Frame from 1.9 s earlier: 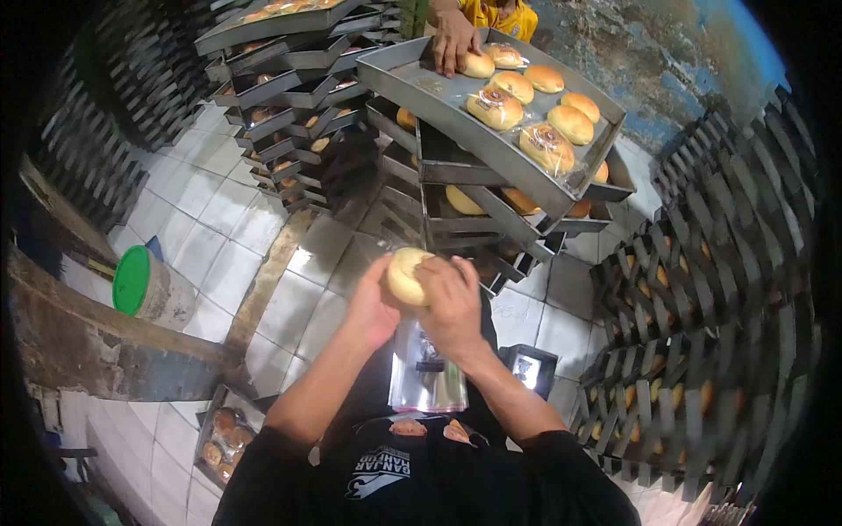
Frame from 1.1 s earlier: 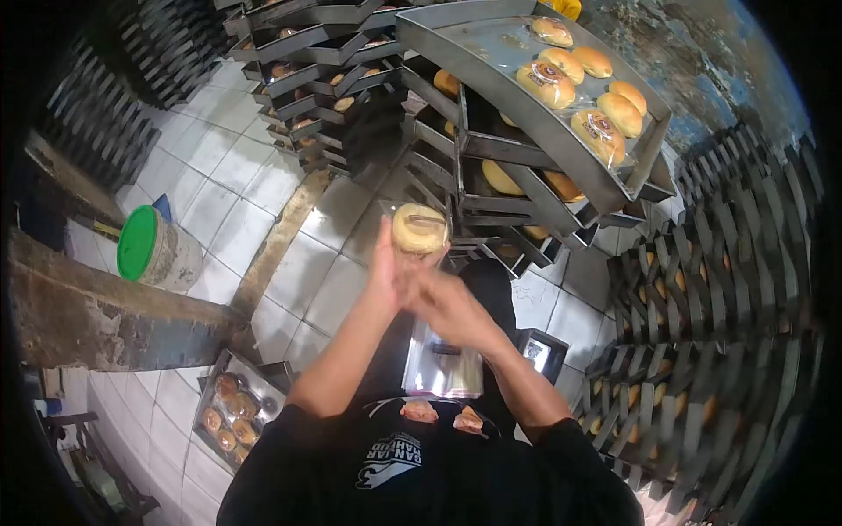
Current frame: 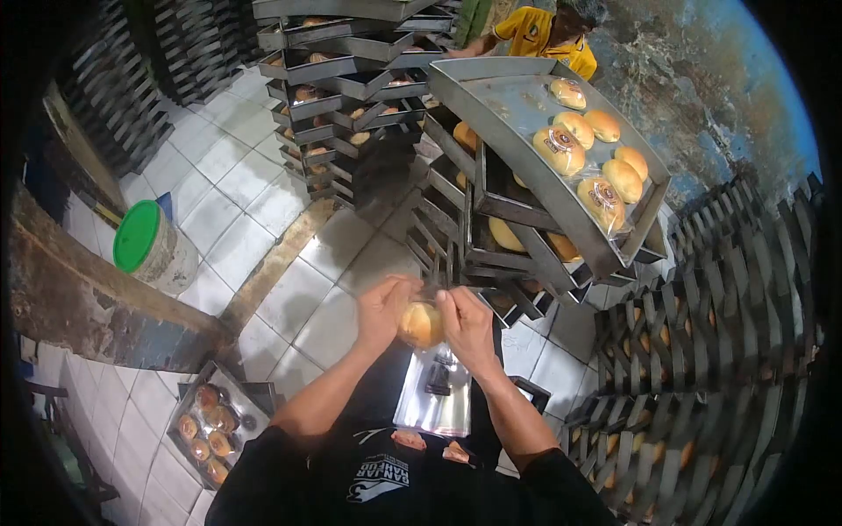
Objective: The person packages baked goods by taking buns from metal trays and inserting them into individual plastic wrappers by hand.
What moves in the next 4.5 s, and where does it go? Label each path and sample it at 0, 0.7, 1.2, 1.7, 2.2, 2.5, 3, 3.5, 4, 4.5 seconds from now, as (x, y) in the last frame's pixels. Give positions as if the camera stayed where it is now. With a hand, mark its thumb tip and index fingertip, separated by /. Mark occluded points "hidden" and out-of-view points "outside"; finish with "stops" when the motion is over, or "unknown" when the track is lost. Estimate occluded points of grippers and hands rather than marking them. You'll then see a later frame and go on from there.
golden bun: (421, 325) (427, 313) (504, 103) stops
golden bun: (622, 180) (622, 180) (622, 180) (622, 180) (615, 161) (540, 244) (414, 304) (430, 280) (421, 276) (389, 274)
clear printed plastic wrapper: (421, 314) (427, 313) (505, 102) stops
clear printed plastic wrapper: hidden hidden hidden (447, 358) (421, 288) (415, 251) (405, 267) (426, 277) (418, 279) (387, 275)
left hand: (403, 280)/(415, 281) (391, 303)/(397, 313) (429, 377)/(431, 363) (439, 361)/(439, 366) (412, 306)/(422, 315) (402, 253)/(411, 259) (404, 277)/(427, 279) (406, 261)/(426, 259) (366, 256)/(417, 256) (354, 257)/(388, 254)
right hand: (442, 297)/(443, 299) (455, 333)/(448, 329) (528, 309)/(541, 272) (634, 258)/(638, 245) (610, 163)/(618, 152) (526, 277)/(555, 228) (413, 346)/(414, 314) (438, 319)/(431, 291) (408, 347)/(409, 345) (419, 393)/(428, 389)

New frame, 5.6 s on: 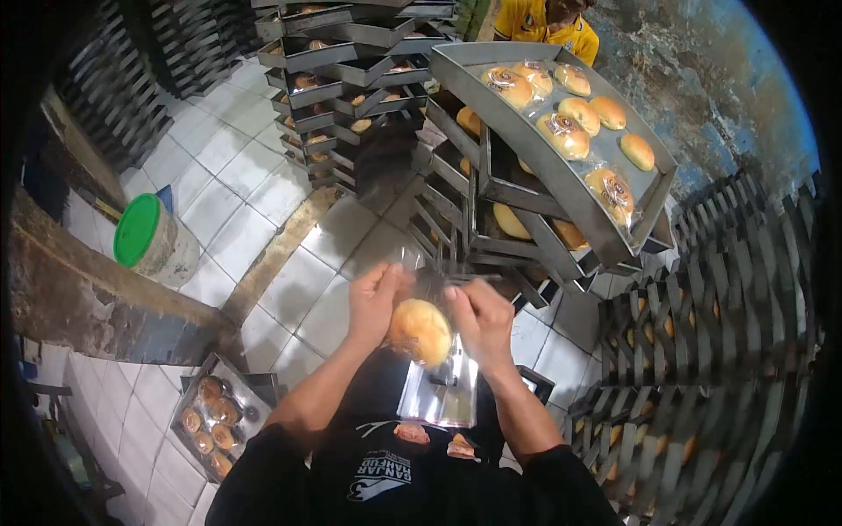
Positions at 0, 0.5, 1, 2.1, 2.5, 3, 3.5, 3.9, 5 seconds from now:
golden bun: (420, 331) (424, 310) (620, 160) stops
golden bun: (638, 151) (638, 151) (638, 151) (646, 135) (648, 130) (472, 303) (425, 278) (420, 260) (422, 300)
clear printed plastic wrapper: (421, 309) (423, 311) (620, 159) stops
clear printed plastic wrapper: hidden hidden hidden (425, 300) (442, 295) (432, 254) (416, 265) (417, 263) (422, 289)
left hand: (397, 265)/(409, 275) (389, 307)/(394, 316) (445, 365)/(441, 341) (430, 314)/(431, 327) (424, 294)/(433, 301) (434, 252)/(450, 263) (412, 281)/(432, 277) (392, 250)/(434, 251) (388, 275)/(388, 289)
right hand: (451, 282)/(456, 299) (455, 331)/(449, 325) (618, 290)/(653, 263) (638, 127)/(653, 150) (649, 125)/(654, 125) (484, 329)/(486, 312) (435, 328)/(432, 291) (434, 329)/(430, 314) (467, 280)/(468, 305)

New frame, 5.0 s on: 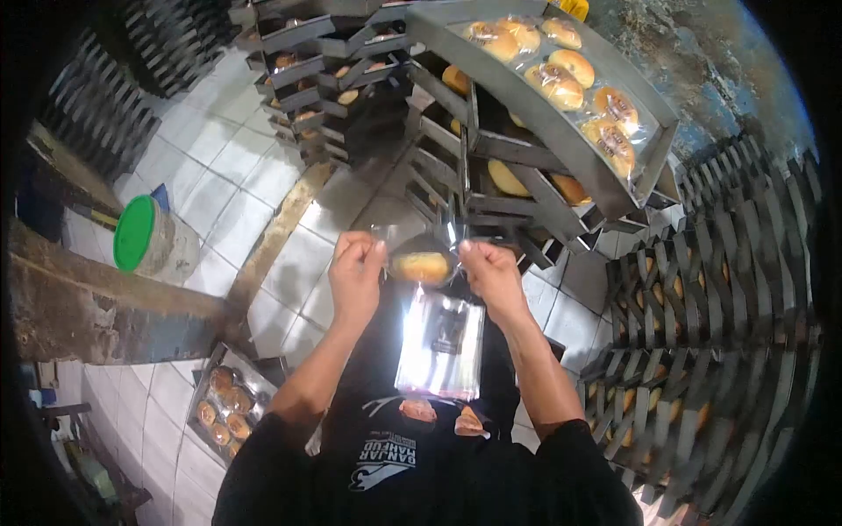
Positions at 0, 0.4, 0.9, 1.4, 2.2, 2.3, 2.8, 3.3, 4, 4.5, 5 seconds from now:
golden bun: (421, 267) (467, 235) (645, 99) stops
golden bun: (571, 67) (571, 67) (571, 67) (571, 67) (460, 258) (457, 270) (433, 245) (405, 219) (380, 224) (419, 277) (415, 280)
clear printed plastic wrapper: (421, 255) (466, 236) (645, 99) stops
clear printed plastic wrapper: hidden hidden (487, 345) (434, 239) (400, 212) (418, 208) (439, 236) (408, 227) (380, 227) (421, 267) (415, 279)
left hand: (380, 243)/(382, 257) (412, 248)/(419, 234) (430, 344)/(446, 330) (425, 275)/(433, 290) (395, 207)/(409, 210) (414, 206)/(428, 212) (426, 259)/(435, 241) (365, 208)/(408, 200) (344, 210)/(379, 206) (398, 239)/(414, 240) (381, 280)/(385, 296)
right hand: (463, 242)/(465, 268) (514, 275)/(505, 285) (491, 338)/(507, 307) (588, 35)/(591, 51) (454, 289)/(479, 240) (461, 295)/(468, 267) (432, 293)/(431, 259) (440, 316)/(444, 309) (430, 386)/(441, 373) (453, 247)/(458, 257) (450, 296)/(448, 313)

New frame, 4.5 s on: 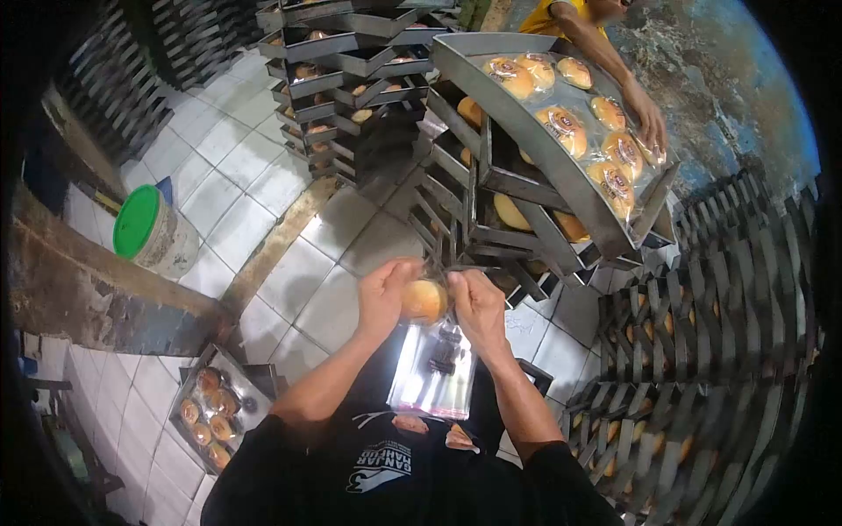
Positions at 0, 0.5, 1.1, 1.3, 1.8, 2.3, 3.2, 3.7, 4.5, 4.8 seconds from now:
golden bun: (422, 301) (418, 304) (625, 98) (625, 98) (625, 98) hidden hidden hidden hidden hidden
golden bun: hidden hidden hidden hidden (623, 206) (649, 182) (422, 268) (416, 249) (428, 294) (428, 309)
clear printed plastic wrapper: (425, 292) (418, 303) (622, 98) (622, 98) (622, 98) hidden hidden hidden hidden hidden
clear printed plastic wrapper: hidden hidden hidden (446, 366) (452, 266) (431, 240) (419, 253) (416, 252) (431, 289) (432, 284)
left hand: (404, 263)/(418, 265) (382, 300)/(384, 316) (433, 356)/(435, 340) (424, 371)/(440, 363) (432, 299)/(438, 302) (415, 258)/(427, 264) (405, 253)/(431, 248) (378, 229)/(422, 230) (403, 270)/(417, 270) (406, 246)/(410, 260)
right hand: (456, 276)/(459, 285) (447, 322)/(444, 338) (565, 274)/(592, 247) (474, 364)/(486, 339) (635, 176)/(641, 186) (655, 190)/(667, 166) (436, 310)/(432, 275) (417, 348)/(424, 345) (460, 282)/(457, 277) (467, 262)/(464, 267)

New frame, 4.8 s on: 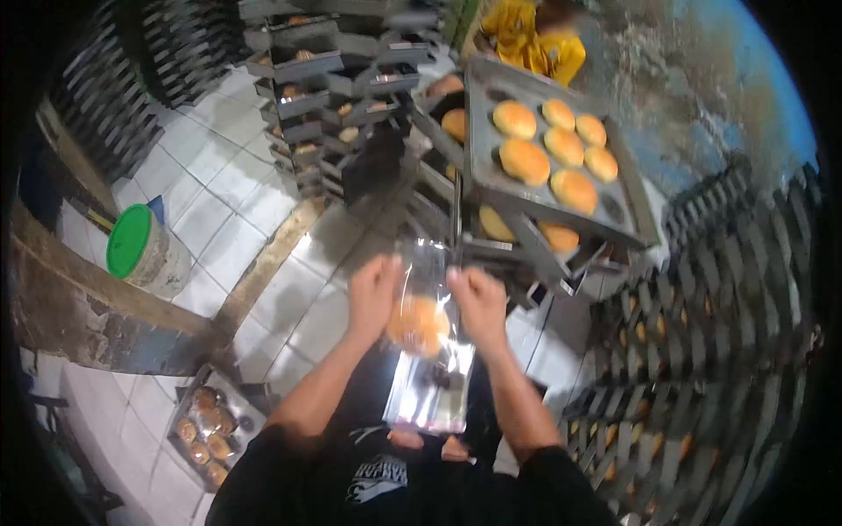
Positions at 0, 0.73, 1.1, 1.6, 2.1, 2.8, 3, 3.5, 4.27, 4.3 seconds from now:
golden bun: (418, 325) (618, 199) stops
golden bun: (574, 191) (574, 191) (574, 191) (574, 191) (570, 189) (437, 310) (405, 300) (404, 263) (406, 313) (408, 322)
clear printed plastic wrapper: (421, 300) (618, 198) stops
clear printed plastic wrapper: hidden hidden (438, 373) (394, 282) (413, 297) (433, 278) (393, 263) (403, 264) (406, 316) (408, 323)
left hand: (394, 264)/(398, 278) (438, 366)/(448, 335) (418, 388)/(431, 382) (398, 308)/(407, 319) (401, 312)/(410, 318) (421, 278)/(446, 285) (394, 286)/(416, 285) (386, 254)/(414, 251) (370, 283)/(405, 287) (385, 292)/(422, 300)
right hand: (454, 278)/(451, 282) (614, 283)/(636, 270) (473, 390)/(487, 352) (530, 326)/(536, 327) (568, 197)/(580, 183) (449, 333)/(453, 310) (409, 341)/(404, 306) (426, 325)/(420, 308) (423, 351)/(432, 335) (424, 347)/(432, 328)

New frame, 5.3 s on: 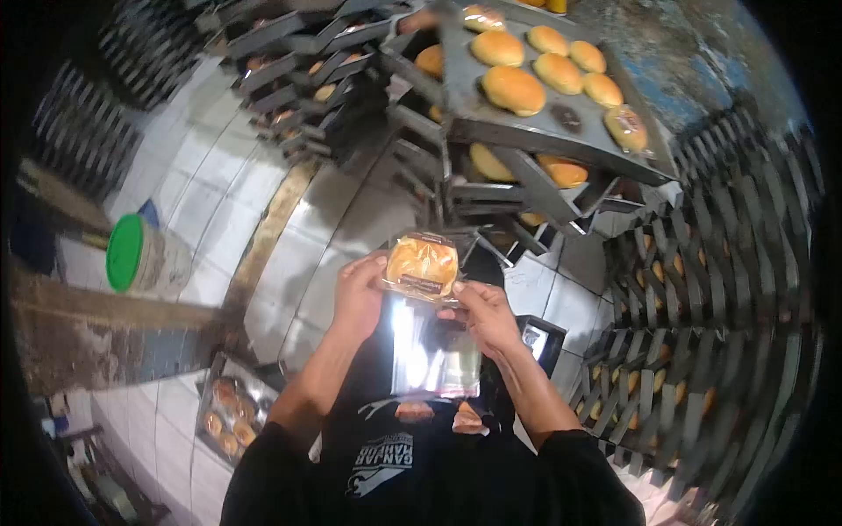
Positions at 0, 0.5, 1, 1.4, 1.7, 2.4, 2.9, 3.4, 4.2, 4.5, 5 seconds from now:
golden bun: (422, 264) (569, 110) stops
golden bun: (513, 91) (513, 91) (513, 91) (508, 92) (528, 97) (399, 269) (409, 227) (399, 216) (362, 239) (411, 270) (405, 256)
clear printed plastic wrapper: (422, 267) (569, 108) stops
clear printed plastic wrapper: hidden (458, 337) (433, 270) (407, 248) (386, 222) (390, 224) (401, 211) (398, 221) (363, 245) (412, 263) (405, 259)
left hand: (381, 260)/(392, 256) (433, 336)/(447, 314) (410, 300)/(419, 305) (402, 272)/(412, 282) (382, 250)/(397, 253) (376, 232)/(412, 235) (396, 242)/(419, 228) (361, 212)/(412, 203) (329, 229)/(372, 221) (374, 244)/(396, 237) (363, 259)/(369, 268)
right hand: (460, 285)/(450, 296) (498, 323)/(512, 295) (511, 305)/(512, 282) (492, 79)/(510, 73) (518, 106)/(531, 78) (413, 307)/(407, 275) (425, 277)/(406, 242) (418, 273)/(411, 256) (433, 321)/(442, 305) (438, 259)/(437, 256) (446, 269)/(449, 291)

